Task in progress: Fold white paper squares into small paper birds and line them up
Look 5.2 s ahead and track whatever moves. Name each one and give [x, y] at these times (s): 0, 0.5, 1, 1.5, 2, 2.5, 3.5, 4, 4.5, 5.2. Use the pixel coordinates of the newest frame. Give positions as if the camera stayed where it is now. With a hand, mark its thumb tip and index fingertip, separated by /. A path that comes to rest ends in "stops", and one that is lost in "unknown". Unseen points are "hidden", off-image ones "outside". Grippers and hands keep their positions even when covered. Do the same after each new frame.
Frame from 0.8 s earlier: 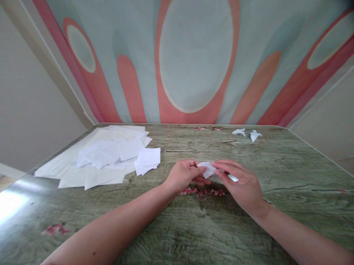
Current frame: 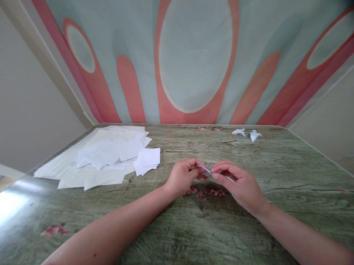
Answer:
small folded white paper: [205, 169] [211, 173] [208, 176] [199, 177] [196, 181] [194, 178] [196, 183] stops
left hand: [204, 170]/[207, 171] [206, 174]/[208, 177] [210, 174]/[207, 177] [199, 174]/[202, 169] [196, 176]/[199, 177] [193, 181]/[193, 183] [195, 189]/[192, 191] [195, 185]/[193, 190] [195, 188]/[193, 191] [194, 186]/[192, 189]
right hand: [214, 175]/[213, 175] [216, 170]/[214, 168] [213, 172]/[213, 173] [207, 180]/[206, 178] [209, 182]/[206, 183] [210, 178]/[207, 180] [203, 185]/[203, 189] stops

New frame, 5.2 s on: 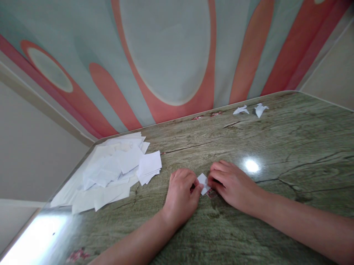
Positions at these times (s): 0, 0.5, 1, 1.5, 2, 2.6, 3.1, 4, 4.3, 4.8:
left hand: [201, 186]/[199, 189] [199, 185]/[198, 188] [198, 185]/[197, 188] [198, 185]/[200, 185] [198, 187]/[203, 192] [206, 197]/[209, 190] [200, 188]/[205, 178] [204, 192]/[208, 177] [200, 197]/[209, 190] [200, 201]/[210, 196]
right hand: [210, 181]/[212, 186] [210, 181]/[212, 185] [211, 182]/[214, 185] [212, 188]/[208, 192] [223, 171]/[218, 180] [216, 182]/[213, 183] [217, 182]/[217, 184] [215, 180]/[213, 181] [215, 182]/[215, 186] [212, 181]/[214, 181]

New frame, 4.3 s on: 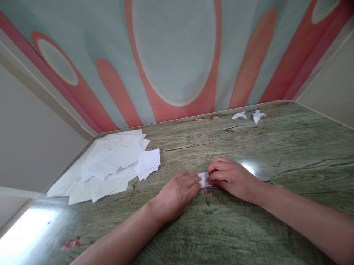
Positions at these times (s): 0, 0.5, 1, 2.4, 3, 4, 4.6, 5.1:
left hand: [196, 193]/[205, 188] [195, 198]/[206, 194] [198, 198]/[210, 191] [200, 199]/[213, 192] [199, 207]/[212, 194] [201, 205]/[211, 200] [200, 185]/[198, 188] [203, 182]/[203, 179]
right hand: [211, 180]/[210, 184] [208, 179]/[210, 180] [207, 178]/[210, 180] [209, 176]/[210, 180] [206, 178]/[209, 176] [208, 175]/[208, 175] [203, 184]/[200, 175] [205, 180]/[207, 184]

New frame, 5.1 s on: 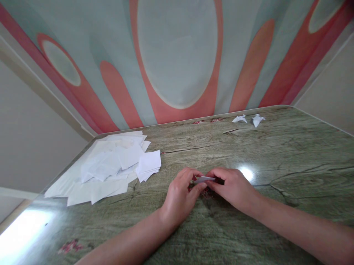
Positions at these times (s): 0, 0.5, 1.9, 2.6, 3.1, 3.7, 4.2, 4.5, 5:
left hand: [205, 184]/[204, 182] [199, 183]/[203, 182] [204, 185]/[201, 190] [202, 182]/[201, 185] [201, 180]/[199, 184] [201, 181]/[198, 184] [199, 181]/[197, 184] [198, 182]/[198, 182] [196, 181]/[204, 179]
right hand: [206, 182]/[208, 186] [212, 176]/[213, 183] [211, 182]/[212, 186] [211, 179]/[212, 183] [210, 179]/[212, 182] [213, 178]/[214, 180] [211, 188]/[207, 191] [214, 184]/[211, 191] [219, 171]/[210, 171]

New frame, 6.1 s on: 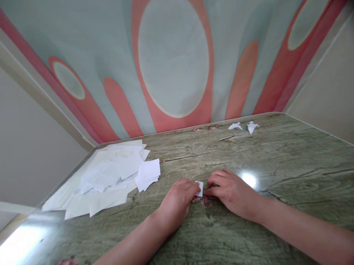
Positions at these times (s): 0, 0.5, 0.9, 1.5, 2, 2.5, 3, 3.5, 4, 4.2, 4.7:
right hand: [211, 193]/[204, 197] [209, 192]/[207, 192] [206, 192]/[206, 194] [207, 188]/[209, 191] [206, 186]/[209, 189] [206, 184]/[209, 188] [207, 183]/[209, 188] [207, 184]/[208, 187] [207, 182]/[209, 187] [207, 182]/[209, 187] [208, 182]/[212, 188]

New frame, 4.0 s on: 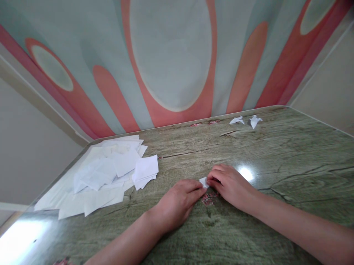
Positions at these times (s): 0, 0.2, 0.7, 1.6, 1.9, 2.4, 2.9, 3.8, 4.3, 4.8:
small folded white paper: [204, 183] [203, 182] [203, 182] [204, 183] [204, 184] [203, 183] [202, 182] [202, 174] stops
left hand: [198, 200]/[212, 194] [199, 199]/[212, 194] [199, 201]/[211, 195] [201, 204]/[210, 195] [200, 204]/[211, 197] [198, 207]/[210, 197] [200, 210]/[208, 195] [204, 204]/[209, 186] [200, 206]/[207, 183] [199, 178]/[215, 169]
right hand: [208, 180]/[209, 185] [208, 179]/[210, 185] [209, 179]/[212, 185] [207, 182]/[210, 185] [208, 182]/[210, 184] [220, 195]/[208, 187] [221, 184]/[208, 180] [220, 178]/[205, 172] [219, 172]/[206, 171] [218, 168]/[210, 170]

